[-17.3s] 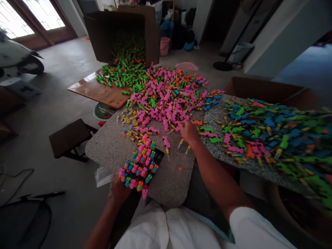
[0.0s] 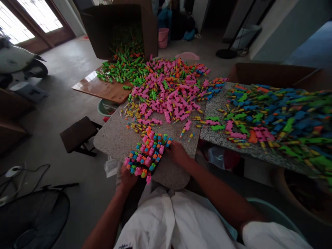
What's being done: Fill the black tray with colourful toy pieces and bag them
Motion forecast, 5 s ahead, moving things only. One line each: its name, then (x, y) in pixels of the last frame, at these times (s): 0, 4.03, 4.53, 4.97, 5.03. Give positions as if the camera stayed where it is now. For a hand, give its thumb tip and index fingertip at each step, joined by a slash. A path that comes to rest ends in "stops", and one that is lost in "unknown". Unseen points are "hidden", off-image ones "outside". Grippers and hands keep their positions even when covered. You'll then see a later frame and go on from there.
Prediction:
clear plastic bag: hidden (221, 153) (222, 159) (232, 169) (230, 169)
left hand: (138, 167)/(137, 168) (117, 186)/(114, 182) (116, 180)/(113, 171) unknown
right hand: (166, 147)/(165, 147) (214, 155)/(216, 157) (231, 155)/(230, 157) (248, 160)/(240, 164) (254, 170)/(246, 175)

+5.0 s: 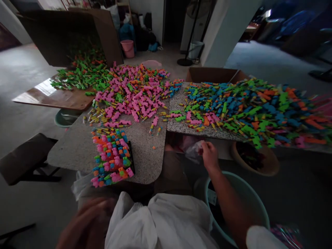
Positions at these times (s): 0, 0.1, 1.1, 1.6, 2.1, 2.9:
clear plastic bag: (194, 151) (190, 150) (159, 174) (155, 192) (164, 179) (184, 192)
right hand: (202, 140)/(199, 145) (204, 145)/(201, 151) (184, 195)/(182, 197) (191, 172)/(195, 156) (192, 170)/(189, 169) (219, 170)/(219, 167)

